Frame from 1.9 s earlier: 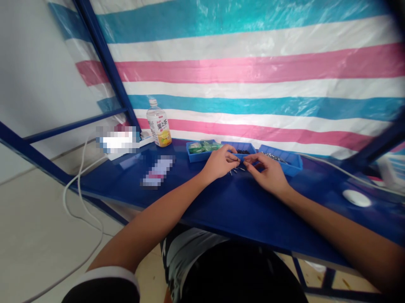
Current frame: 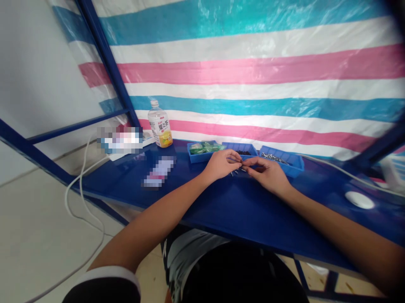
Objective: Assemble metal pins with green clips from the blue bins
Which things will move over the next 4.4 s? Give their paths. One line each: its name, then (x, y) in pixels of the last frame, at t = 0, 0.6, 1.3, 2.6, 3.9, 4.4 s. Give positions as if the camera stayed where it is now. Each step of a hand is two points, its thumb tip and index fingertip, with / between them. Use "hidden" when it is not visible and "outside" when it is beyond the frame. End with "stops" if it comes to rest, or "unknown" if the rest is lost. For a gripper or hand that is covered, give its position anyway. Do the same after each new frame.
thin metal pin: (242, 165) (244, 163) (250, 157) hidden hidden hidden
left hand: (240, 166)/(240, 161) (240, 166)/(242, 160) (241, 174)/(244, 166) (241, 171)/(245, 164) (245, 166)/(249, 160) (244, 165)/(247, 161)
right hand: (244, 168)/(244, 166) (244, 167)/(244, 168) (251, 158)/(248, 163) (252, 166)/(245, 158) (248, 169)/(247, 162) (247, 169)/(246, 165)

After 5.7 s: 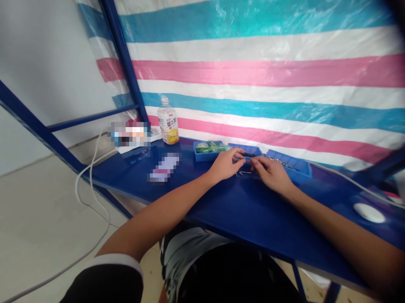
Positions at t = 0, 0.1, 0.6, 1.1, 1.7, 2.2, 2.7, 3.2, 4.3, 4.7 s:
thin metal pin: hidden hidden hidden hidden (247, 160) (253, 160) (248, 161) (249, 160) (255, 163) hidden
left hand: (244, 161)/(245, 153) (241, 158)/(243, 153) (241, 155)/(243, 151) (243, 157)/(245, 153) (245, 159)/(246, 157) (249, 163)/(251, 159) (247, 164)/(242, 160) (250, 162)/(248, 158) (245, 155)/(245, 153) (243, 154)/(244, 152)
right hand: (253, 159)/(251, 168) (252, 157)/(254, 169) (240, 177)/(230, 172) (246, 174)/(241, 175) (252, 167)/(247, 163) (256, 163)/(258, 158) (251, 167)/(252, 163) (250, 166)/(252, 162) (258, 162)/(255, 167) (236, 184)/(225, 174)

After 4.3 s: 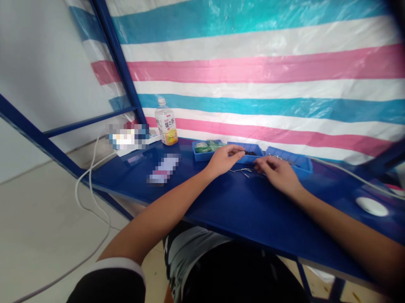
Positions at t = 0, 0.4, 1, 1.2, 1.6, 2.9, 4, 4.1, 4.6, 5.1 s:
thin metal pin: hidden hidden hidden hidden (247, 158) (247, 165) (246, 164) (248, 163) (245, 162) (259, 157)
left hand: (245, 154)/(245, 151) (243, 152)/(244, 151) (244, 155)/(245, 154) (244, 155)/(245, 155) (244, 155)/(245, 155) (247, 167)/(241, 158) (246, 164)/(241, 161) (247, 166)/(239, 159) (250, 167)/(241, 160) (250, 164)/(246, 152)
right hand: (258, 160)/(256, 165) (237, 183)/(225, 173) (246, 176)/(236, 176) (248, 173)/(239, 173) (252, 165)/(249, 159) (252, 168)/(251, 167) (248, 169)/(249, 166) (250, 167)/(250, 161) (248, 170)/(246, 170) (260, 157)/(257, 163)

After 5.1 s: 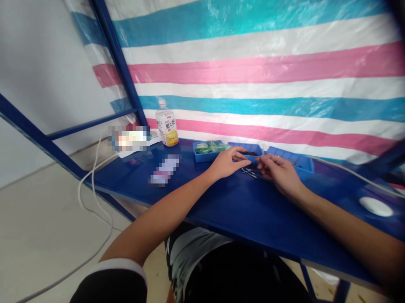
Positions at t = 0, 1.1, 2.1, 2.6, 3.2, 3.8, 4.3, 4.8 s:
thin metal pin: hidden (246, 166) (249, 163) (253, 164) (248, 165) (246, 162) (257, 156) (267, 155)
left hand: (251, 164)/(246, 152) (247, 160)/(246, 153) (248, 165)/(241, 158) (251, 165)/(249, 157) (247, 165)/(249, 159) (248, 167)/(246, 154) (243, 168)/(246, 166) (244, 173)/(248, 172)
right hand: (261, 157)/(258, 163) (251, 169)/(247, 168) (254, 165)/(254, 162) (254, 171)/(251, 159) (249, 169)/(249, 167) (250, 169)/(248, 172) (260, 156)/(254, 162) (269, 151)/(264, 162)

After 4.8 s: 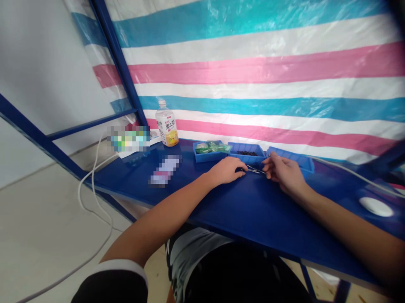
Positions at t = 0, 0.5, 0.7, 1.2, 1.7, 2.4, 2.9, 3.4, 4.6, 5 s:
thin metal pin: hidden (252, 163) (250, 164) (253, 163) (249, 165) (249, 164) (269, 151) hidden hidden hidden
left hand: (244, 174)/(248, 173) (245, 160)/(250, 156) (250, 162)/(253, 156) (251, 163)/(254, 159) (249, 166)/(251, 161) (250, 165)/(243, 159) (248, 162)/(245, 157) (247, 160)/(245, 158) (251, 165)/(252, 165) (250, 163)/(251, 164)
right hand: (270, 151)/(264, 163) (255, 162)/(256, 166) (251, 167)/(254, 166) (255, 165)/(257, 161) (248, 170)/(250, 166) (250, 169)/(250, 169) (266, 154)/(262, 158) (255, 173)/(250, 168) (251, 168)/(257, 166) (249, 169)/(253, 163)

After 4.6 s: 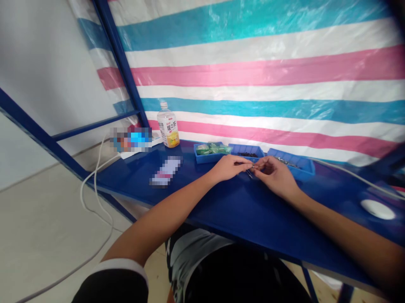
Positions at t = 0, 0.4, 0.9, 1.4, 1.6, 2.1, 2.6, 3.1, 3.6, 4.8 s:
thin metal pin: (253, 166) (251, 166) (251, 169) (252, 171) (254, 166) (250, 167) (251, 166) (251, 167) (251, 167) (260, 157)
left hand: (252, 166)/(252, 166) (251, 165)/(251, 165) (250, 171)/(250, 167) (251, 173)/(251, 163) (252, 168)/(253, 160) (250, 170)/(251, 164) (250, 168)/(248, 163) (250, 170)/(249, 161) (250, 168)/(255, 165) (247, 163)/(246, 154)
right hand: (251, 169)/(257, 167) (250, 171)/(254, 165) (254, 175)/(253, 173) (253, 175)/(254, 171) (256, 172)/(254, 164) (252, 172)/(251, 169) (254, 171)/(253, 169) (253, 173)/(253, 171) (254, 169)/(255, 168) (259, 162)/(258, 169)

